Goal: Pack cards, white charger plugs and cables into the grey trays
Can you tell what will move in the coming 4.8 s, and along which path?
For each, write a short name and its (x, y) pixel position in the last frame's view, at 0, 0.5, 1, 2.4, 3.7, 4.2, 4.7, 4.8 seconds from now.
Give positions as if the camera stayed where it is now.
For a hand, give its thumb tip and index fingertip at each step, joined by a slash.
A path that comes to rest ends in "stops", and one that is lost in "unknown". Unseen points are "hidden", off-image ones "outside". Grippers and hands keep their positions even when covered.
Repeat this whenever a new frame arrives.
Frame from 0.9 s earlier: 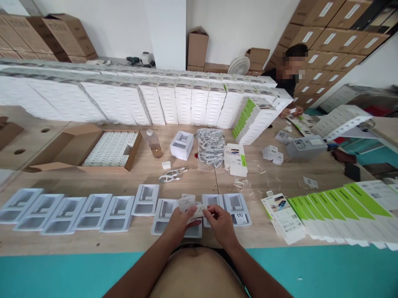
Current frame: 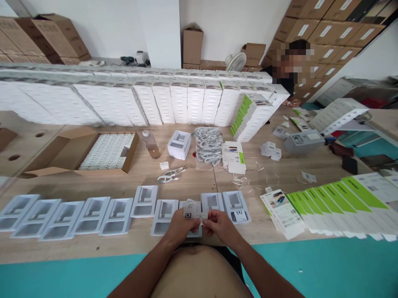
stack of white cards: (191, 209) (190, 213) (185, 210) (184, 211) (187, 212) (155, 229) (142, 237) (141, 237)
white printed card: (200, 216) (212, 220) stops
white printed card: hidden hidden hidden (200, 209) (196, 219) (188, 227) (180, 229) (180, 229)
left hand: (200, 221)/(198, 219) (193, 211)/(198, 211) (191, 207)/(193, 205) (191, 205)/(193, 207) (196, 222)/(193, 217) (159, 226)/(163, 221) unknown
right hand: (202, 221)/(204, 222) (218, 219)/(218, 216) (221, 217)/(221, 218) (203, 207)/(202, 206) (200, 219)/(201, 219) (192, 228)/(192, 227) (182, 230)/(184, 233) (178, 232)/(180, 235)

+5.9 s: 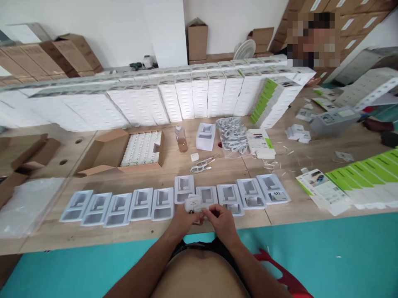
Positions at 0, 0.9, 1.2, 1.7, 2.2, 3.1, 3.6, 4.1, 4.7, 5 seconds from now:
stack of white cards: (193, 204) (183, 203) (179, 202) (188, 204) (184, 205) (184, 201) (168, 204) (153, 208) (145, 206) (141, 205)
white printed card: hidden hidden hidden (196, 200) (201, 203) (194, 205) (179, 206) (184, 200) stops
left hand: (205, 214)/(204, 212) (185, 200)/(191, 199) (182, 198)/(185, 197) (196, 203)/(197, 201) (190, 202)/(194, 202) (196, 207)/(195, 206) (177, 210)/(176, 208) (156, 203)/(160, 206) (146, 202)/(153, 200) (145, 207)/(152, 206)
right hand: (205, 209)/(208, 214) (210, 211)/(212, 213) (212, 210)/(213, 209) (200, 210)/(200, 206) (204, 204)/(202, 203) (196, 203)/(201, 203) (181, 210)/(182, 209) (188, 200)/(188, 196) (163, 202)/(167, 204) (149, 206)/(154, 208)

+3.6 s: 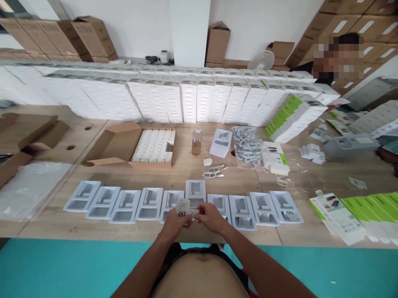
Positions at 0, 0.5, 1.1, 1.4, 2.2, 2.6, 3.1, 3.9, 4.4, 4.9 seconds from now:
stack of white cards: (183, 209) (166, 210) (160, 208) (155, 207) (148, 210) (148, 201) (154, 204) (134, 208) (145, 227) (134, 235)
white printed card: (193, 213) (194, 205) stops
white printed card: hidden hidden hidden (166, 212) (162, 206) (158, 204) (163, 210) (171, 217) stops
white printed card: hidden hidden hidden hidden hidden hidden hidden hidden (155, 222) (150, 236)
left hand: (193, 217)/(191, 215) (171, 206)/(173, 209) (162, 204)/(167, 203) (161, 210)/(167, 209) (153, 204)/(160, 203) (157, 208)/(158, 209) (159, 213)/(160, 214) (137, 204)/(144, 203) (151, 221)/(156, 217) (143, 223)/(150, 226)
right hand: (195, 218)/(196, 216) (198, 206)/(199, 202) (178, 206)/(181, 209) (166, 209)/(169, 212) (165, 207)/(165, 213) (159, 204)/(165, 205) (161, 216)/(164, 215) (176, 216)/(177, 217) (158, 224)/(162, 224) (159, 235)/(153, 234)

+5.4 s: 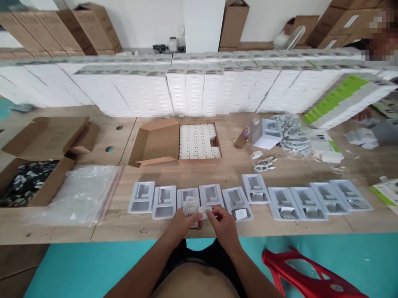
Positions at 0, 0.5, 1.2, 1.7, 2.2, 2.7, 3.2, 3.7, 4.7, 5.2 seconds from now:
stack of white cards: (190, 211) (189, 195) (185, 209) (190, 213) (184, 206) (183, 209) (166, 211) (149, 214) (140, 211) (137, 204)
white printed card: (203, 213) (201, 201) (211, 209) hidden hidden hidden (219, 207) stops
white printed card: hidden hidden hidden (195, 204) (197, 216) (195, 210) (190, 212) (187, 214) hidden hidden
white printed card: hidden hidden hidden hidden hidden hidden hidden hidden (155, 210) (148, 220)
left hand: (202, 211)/(203, 211) (199, 207)/(198, 206) (188, 207)/(193, 204) (197, 210)/(198, 205) (195, 208)/(197, 204) (198, 217)/(196, 210) (175, 210)/(177, 210) (152, 212)/(156, 208) (145, 209)/(154, 207) (146, 213)/(150, 208)
right hand: (209, 209)/(209, 214) (200, 203)/(204, 197) (214, 208)/(213, 207) (200, 209)/(201, 208) (204, 224)/(200, 224) (199, 212)/(202, 215) (195, 210)/(195, 208) (192, 210)/(191, 210) (156, 213)/(158, 217) (147, 231)/(144, 226)

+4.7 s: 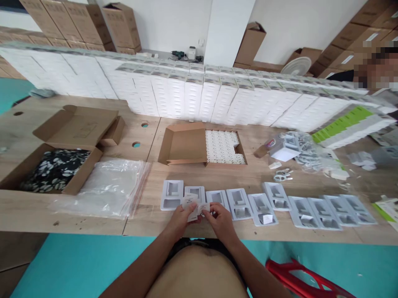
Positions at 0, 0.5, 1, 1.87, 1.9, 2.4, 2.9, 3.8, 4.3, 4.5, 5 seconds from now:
stack of white cards: (190, 208) (184, 201) (190, 205) (182, 206) (182, 206) (181, 210) (177, 213) (166, 238) (178, 234) (170, 224) (147, 196)
white printed card: (204, 208) (198, 217) (202, 212) (195, 213) (194, 213) (192, 217) (194, 212) (196, 216) (195, 214) stops
white printed card: hidden hidden hidden hidden hidden hidden hidden hidden (195, 223) (182, 222) (158, 199)
left hand: (198, 205)/(200, 205) (198, 210)/(195, 205) (203, 216)/(200, 209) (193, 217)/(192, 210) (193, 217)/(192, 209) (192, 221)/(191, 215) (179, 208)/(183, 209) (174, 232)/(171, 227) (184, 228)/(186, 227) (174, 214)/(180, 217) (154, 201)/(159, 198)
right hand: (205, 210)/(206, 215) (200, 227)/(196, 222) (204, 211)/(208, 214) (198, 216)/(200, 215) (198, 215)/(200, 215) (193, 221)/(194, 221) (201, 211)/(201, 208) (202, 213)/(203, 211) (200, 220)/(201, 223) (192, 222)/(187, 223) (163, 198)/(163, 203)

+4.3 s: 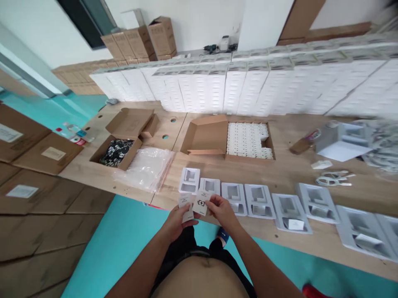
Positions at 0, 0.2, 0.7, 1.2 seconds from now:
stack of white cards: (186, 208) (181, 199) (165, 175) (164, 171)
white printed card: (201, 203) (190, 199) (174, 179) (172, 174)
left hand: (191, 204)/(194, 205) (184, 191)/(190, 196) (170, 178)/(175, 178) (167, 176)/(171, 176)
right hand: (205, 201)/(207, 205) (197, 200)/(194, 200) (177, 178)/(178, 183) (171, 174)/(178, 175)

